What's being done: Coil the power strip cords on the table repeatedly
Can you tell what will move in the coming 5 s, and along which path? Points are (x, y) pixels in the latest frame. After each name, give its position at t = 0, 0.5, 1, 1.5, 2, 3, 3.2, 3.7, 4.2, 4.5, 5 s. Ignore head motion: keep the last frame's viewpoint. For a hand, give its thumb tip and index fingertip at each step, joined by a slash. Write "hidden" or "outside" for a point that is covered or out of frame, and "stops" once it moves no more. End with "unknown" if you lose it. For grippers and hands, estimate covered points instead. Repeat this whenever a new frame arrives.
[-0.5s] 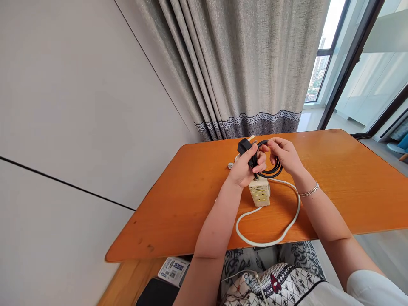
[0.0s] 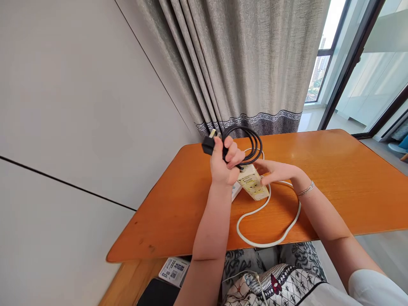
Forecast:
cream power strip with black cord: (253, 182) (252, 164) (265, 152) (275, 148) (271, 145) (316, 149) stops
white power strip with white cord: (235, 190) (235, 190) (235, 190) (235, 190) (235, 190) (235, 190) (235, 190) (235, 190) (235, 190) (235, 190) (242, 177)
left hand: (213, 130)/(225, 148) (212, 125)/(214, 144) (224, 129)/(222, 150) (257, 140)/(252, 158) (254, 143)/(259, 146) (252, 142)/(254, 142) (251, 143)/(254, 143) (245, 141)/(247, 141) (237, 139)/(238, 140) (244, 143)/(243, 144) (249, 147)/(247, 158)
right hand: (258, 187)/(241, 170) (266, 169)/(258, 159) (271, 159)/(291, 120) (279, 137)/(274, 126) (271, 140)/(272, 137) (318, 146)/(328, 150) (318, 147)/(334, 152) (332, 147)/(344, 148) (258, 169)/(259, 165) (263, 178)/(262, 176) (260, 147)/(260, 146)

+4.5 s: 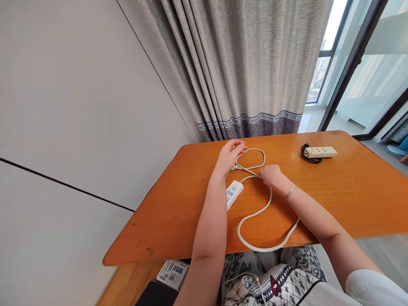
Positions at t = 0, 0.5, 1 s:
white power strip with white cord: (233, 194) (246, 179) (241, 171)
left hand: (245, 144)/(244, 144) (250, 149)/(248, 159) (209, 127)/(214, 135)
right hand: (264, 179)/(262, 178) (261, 148)/(261, 147) (252, 175)/(252, 166)

